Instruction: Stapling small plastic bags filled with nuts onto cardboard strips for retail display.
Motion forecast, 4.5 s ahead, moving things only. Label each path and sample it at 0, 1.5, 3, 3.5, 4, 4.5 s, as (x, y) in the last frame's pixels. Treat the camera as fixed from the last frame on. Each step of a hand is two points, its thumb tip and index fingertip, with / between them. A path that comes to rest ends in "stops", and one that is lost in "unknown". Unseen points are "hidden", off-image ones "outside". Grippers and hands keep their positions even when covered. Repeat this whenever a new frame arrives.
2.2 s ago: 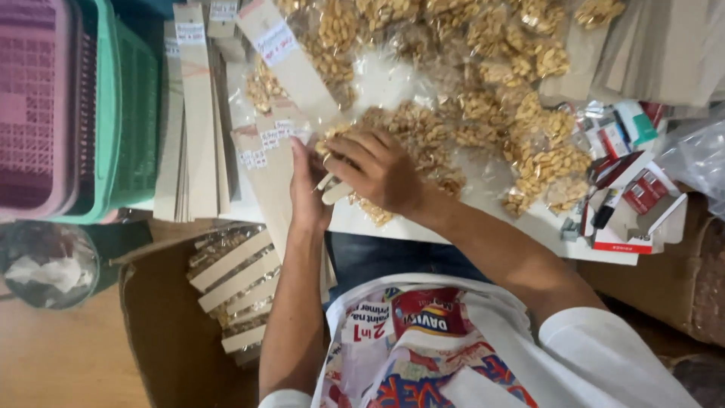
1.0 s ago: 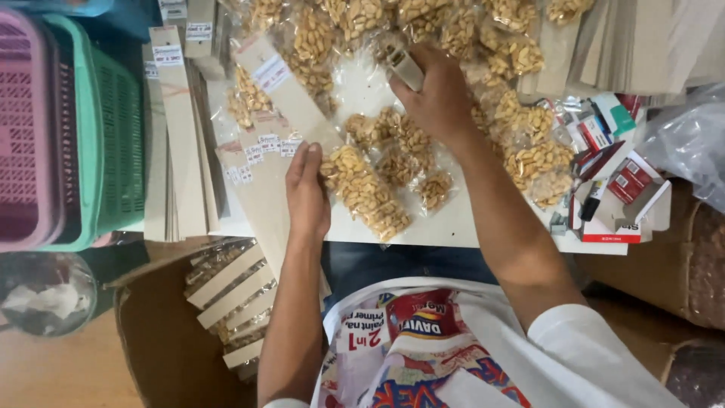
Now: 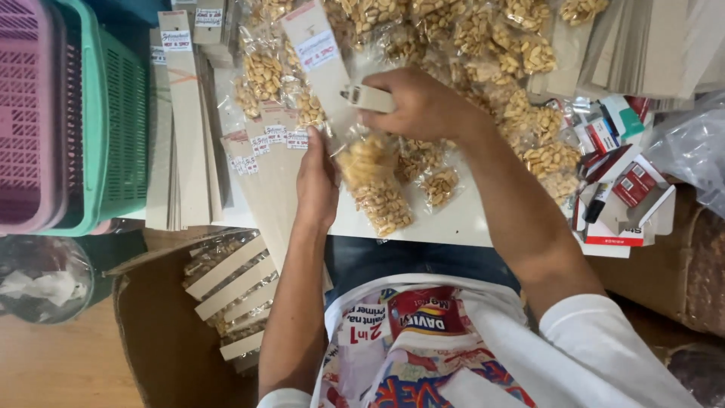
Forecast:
beige stapler: (369, 99) (356, 85) (362, 46) (394, 64) (427, 249) (384, 230)
labeled cardboard display strip: (343, 119) (344, 138) (356, 149) (353, 149) (342, 151) (344, 158)
small bag of nuts: (366, 161) (363, 172) (367, 182) (366, 178) (361, 180) (356, 184)
small bag of nuts: hidden (352, 143) (357, 161) (355, 157) (348, 159) (347, 162)
small bag of nuts: hidden hidden (349, 135) (345, 132) (333, 133) (332, 136)
left hand: (310, 130)/(347, 122) (323, 128)/(327, 152) (321, 124)/(320, 158) (318, 122)/(321, 155) (308, 124)/(325, 128) (312, 119)/(324, 119)
right hand: (362, 119)/(367, 117) (338, 101)/(345, 95) (337, 49)/(338, 63) (365, 60)/(382, 92) (419, 231)/(416, 227) (385, 236)/(380, 214)

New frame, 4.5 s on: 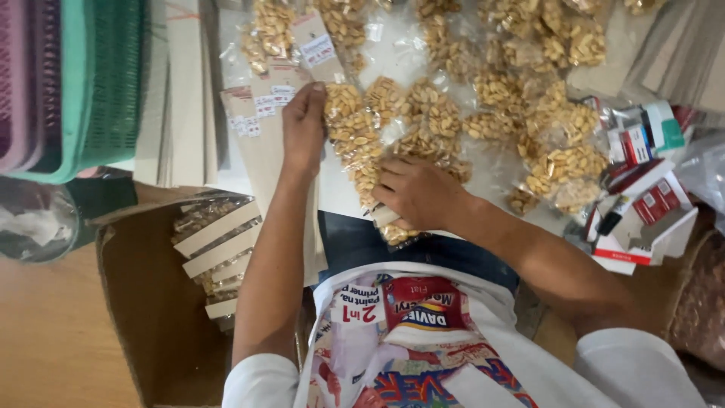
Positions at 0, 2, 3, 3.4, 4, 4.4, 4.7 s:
beige stapler: (385, 213) outside (494, 16) (463, 75) (412, 170) (452, 113) (466, 82)
labeled cardboard display strip: hidden (300, 169) (300, 169) (303, 181) (230, 15) outside outside
small bag of nuts: hidden hidden hidden hidden (397, 191) (402, 169) (411, 151)
left hand: (324, 82)/(337, 84) (337, 180)/(312, 141) (330, 246)/(296, 216) (303, 250)/(280, 242) (328, 166)/(338, 163) (390, 130)/(398, 121) (390, 121)/(361, 154)
right hand: (385, 220)/(383, 196) outside (491, 9)/(497, 15) (442, 100)/(436, 99) (382, 181)/(393, 164) (423, 133)/(422, 98) (421, 100)/(435, 72)

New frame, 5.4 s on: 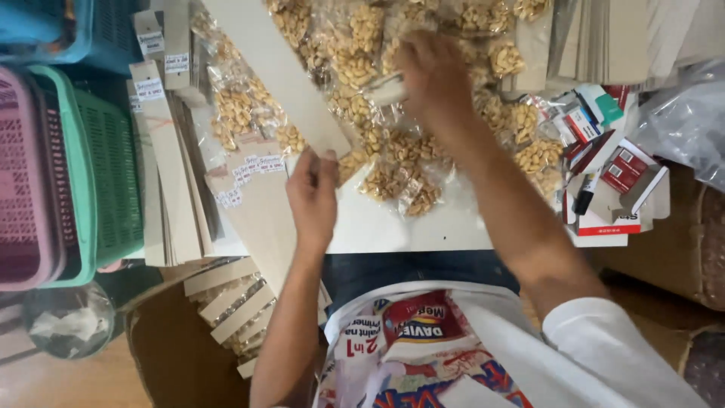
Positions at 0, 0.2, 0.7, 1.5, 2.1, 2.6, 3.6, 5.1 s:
beige stapler: (387, 91) (382, 126) (382, 92) (402, 109) (356, 64) (395, 51) (340, 77) (387, 120)
labeled cardboard display strip: (281, 62) (280, 57) (286, 54) (280, 58) (292, 63) (259, 79) (306, 87) (275, 122)
small bag of nuts: hidden (366, 77) (350, 145) (339, 167) hidden hidden hidden hidden
small bag of nuts: hidden hidden hidden (370, 164) (355, 164) (343, 170) hidden hidden
left hand: (329, 156)/(327, 181) (326, 142)/(332, 132) (323, 140)/(333, 162) (324, 148)/(317, 137) (331, 149)/(335, 178) (314, 153)/(300, 148) (329, 168)/(340, 157) (300, 176)/(291, 165)
right hand: (403, 78)/(405, 63) (384, 81)/(385, 87) (351, 93)/(363, 93) (369, 124)/(370, 130) (341, 56)/(329, 93) (377, 57)/(386, 62) (329, 73)/(311, 109) (407, 115)/(396, 103)

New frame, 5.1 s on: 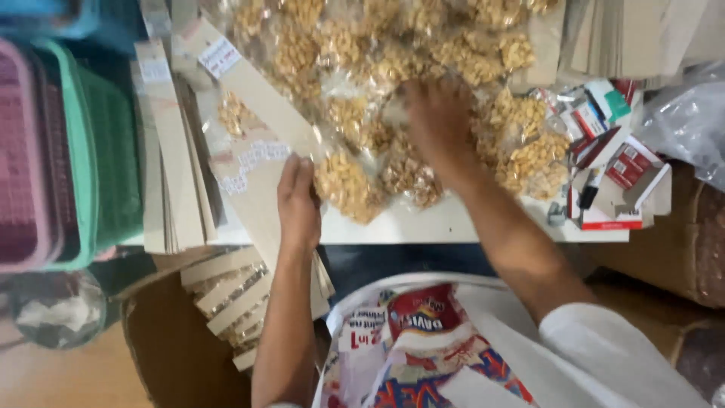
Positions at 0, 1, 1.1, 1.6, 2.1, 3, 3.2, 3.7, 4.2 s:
beige stapler: (394, 111) (343, 106) (340, 106) (325, 76) (369, 74) (334, 67) (343, 71) (338, 190) (354, 78)
labeled cardboard display strip: (278, 113) (293, 118) (293, 117) (300, 119) (284, 120) (317, 123) (323, 123) (304, 128) (319, 136)
left hand: (306, 166)/(295, 155) (332, 166)/(326, 145) (341, 171)/(327, 139) (317, 158)/(318, 187) (294, 153)/(291, 143) (333, 157)/(342, 148) (324, 153)/(338, 149) (277, 126)/(299, 125) (311, 150)/(320, 178)
right hand: (414, 106)/(403, 94) (332, 125)/(330, 112) (330, 123)/(329, 115) (307, 69)/(304, 107) (359, 84)/(364, 66) (320, 66)/(303, 76) (329, 72)/(312, 82) (321, 169)/(333, 167) (333, 75)/(332, 107)

